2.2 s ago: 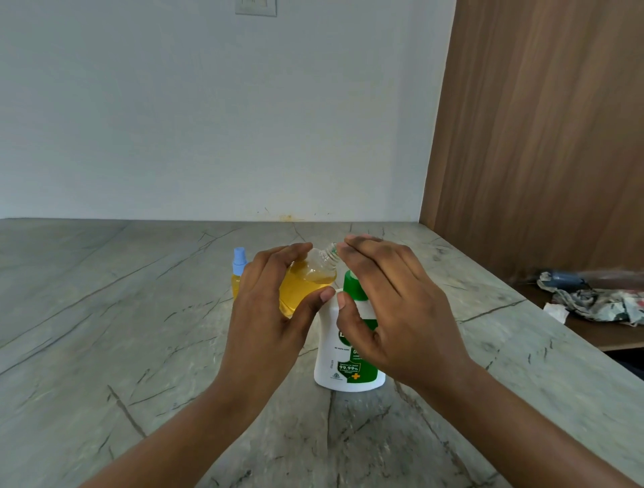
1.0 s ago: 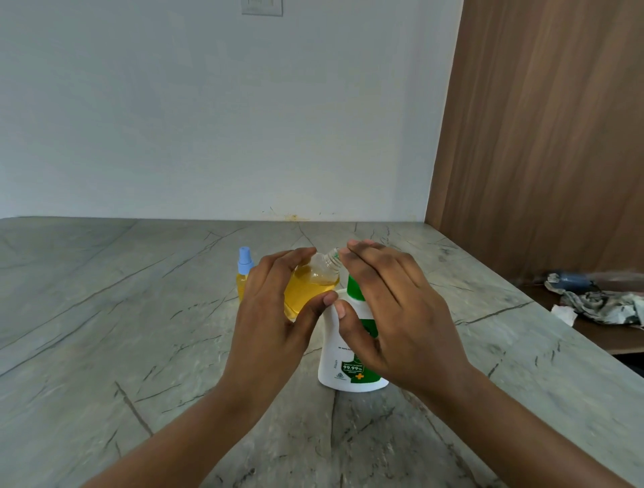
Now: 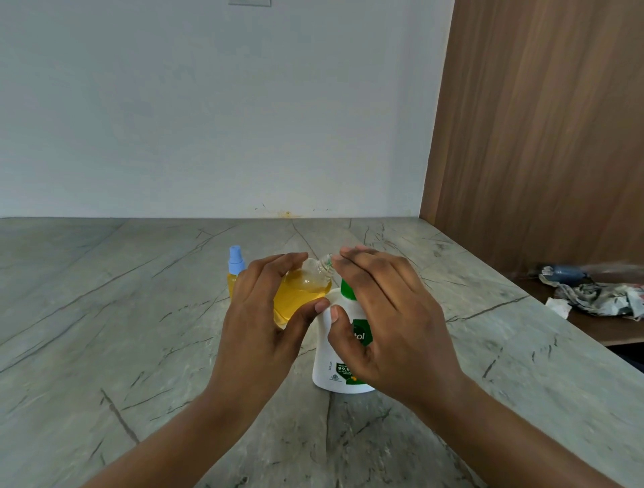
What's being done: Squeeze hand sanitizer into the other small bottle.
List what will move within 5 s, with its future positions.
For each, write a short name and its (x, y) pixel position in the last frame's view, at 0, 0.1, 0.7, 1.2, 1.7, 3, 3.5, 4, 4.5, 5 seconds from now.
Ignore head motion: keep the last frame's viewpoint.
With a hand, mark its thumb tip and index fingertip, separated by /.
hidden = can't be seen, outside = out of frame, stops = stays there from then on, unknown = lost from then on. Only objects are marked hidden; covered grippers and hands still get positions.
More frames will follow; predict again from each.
left hand: (324, 295)/(304, 256) (324, 296)/(304, 256) (328, 285)/(309, 240) (327, 294)/(305, 252) (330, 288)/(308, 243) (328, 289)/(308, 247) (327, 289)/(306, 248) (324, 297)/(304, 254) (325, 287)/(306, 242) (328, 291)/(306, 248)
right hand: (333, 295)/(341, 255) (333, 297)/(340, 256) (343, 280)/(343, 240) (343, 288)/(342, 253) (343, 279)/(345, 242) (349, 277)/(347, 241) (347, 277)/(344, 243) (343, 289)/(342, 254) (344, 281)/(342, 241) (332, 296)/(343, 244)

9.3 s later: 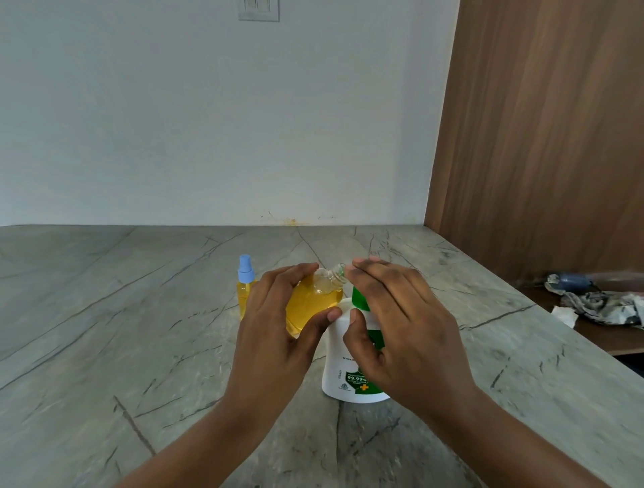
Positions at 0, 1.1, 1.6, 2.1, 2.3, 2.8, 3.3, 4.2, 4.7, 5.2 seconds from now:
right hand: (354, 303)/(355, 265) (359, 293)/(356, 255) (360, 292)/(354, 254) (362, 292)/(354, 255) (361, 297)/(352, 263) (359, 295)/(353, 255) (358, 294)/(352, 254) (358, 294)/(353, 254) (340, 305)/(354, 251) (347, 300)/(353, 260)

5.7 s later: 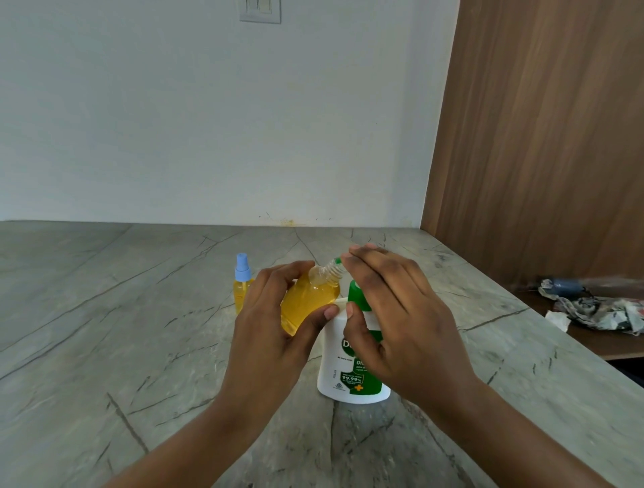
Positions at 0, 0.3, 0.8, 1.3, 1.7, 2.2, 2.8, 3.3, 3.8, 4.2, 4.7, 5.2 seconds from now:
left hand: (336, 304)/(316, 267) (336, 305)/(314, 266) (336, 308)/(316, 268) (338, 307)/(316, 267) (336, 306)/(317, 268) (335, 306)/(315, 268) (336, 307)/(317, 270) (334, 308)/(313, 270) (335, 307)/(313, 269) (335, 307)/(314, 270) (329, 303)/(313, 266) (313, 299)/(307, 269)
right hand: (350, 295)/(350, 251) (354, 293)/(354, 253) (356, 293)/(350, 262) (360, 290)/(352, 253) (363, 293)/(352, 258) (357, 295)/(351, 258) (361, 290)/(354, 253) (356, 298)/(349, 263) (359, 292)/(351, 252) stops

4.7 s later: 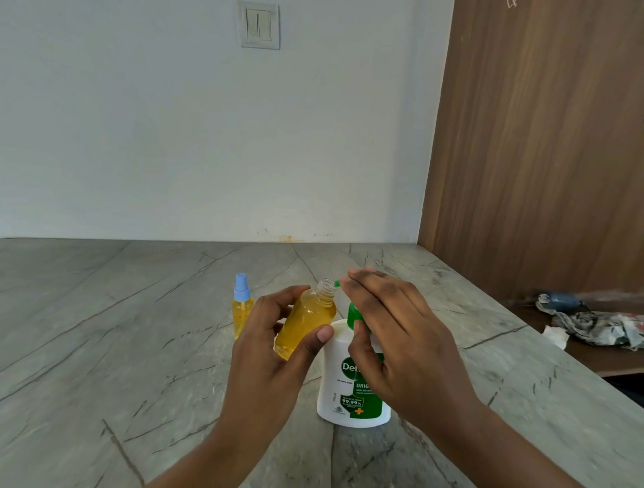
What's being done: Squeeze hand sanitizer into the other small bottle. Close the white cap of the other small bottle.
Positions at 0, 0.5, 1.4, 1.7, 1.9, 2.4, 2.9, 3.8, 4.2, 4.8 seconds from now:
small clear bottle of yellow liquid: (306, 321) (302, 318) (272, 341) (266, 347) (266, 347) (276, 361) (278, 368) (291, 385) stops
white and green Dettol pump bottle: hidden hidden (334, 454) (316, 409) (312, 371) (312, 338) (300, 361) stops
white spray cap with tube: hidden hidden hidden hidden hidden (370, 334) (369, 332) (371, 291) (345, 287) (319, 284)
left hand: (329, 327)/(312, 289) (313, 323)/(307, 291) (279, 341)/(277, 309) (274, 347)/(273, 314) (274, 347)/(271, 315) (284, 364)/(279, 328) (289, 366)/(280, 335) (301, 390)/(298, 350) stops
right hand: (360, 317)/(349, 274) (358, 315)/(350, 270) (356, 386)/(358, 332) (349, 362)/(346, 322) (336, 343)/(338, 306) (340, 328)/(340, 282) (368, 338)/(367, 320) (381, 296)/(364, 277) (353, 290)/(334, 276) (329, 282)/(308, 273)

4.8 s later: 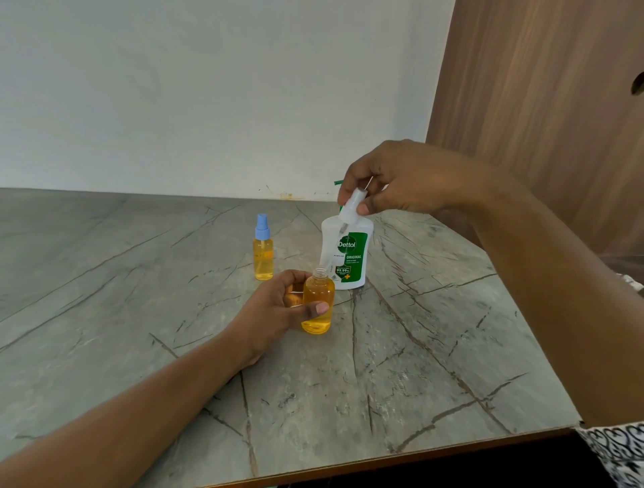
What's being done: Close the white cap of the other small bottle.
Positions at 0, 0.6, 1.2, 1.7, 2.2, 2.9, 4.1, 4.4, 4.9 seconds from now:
white spray cap with tube: (352, 206) (322, 259) stops
right hand: (356, 210)/(336, 203) (326, 260)/(306, 255) (319, 260)/(312, 254) (320, 259)/(306, 253) (278, 246)/(336, 255) (284, 228)/(341, 240) (298, 267)/(334, 271) (313, 280)/(312, 266) (303, 276)/(326, 270)

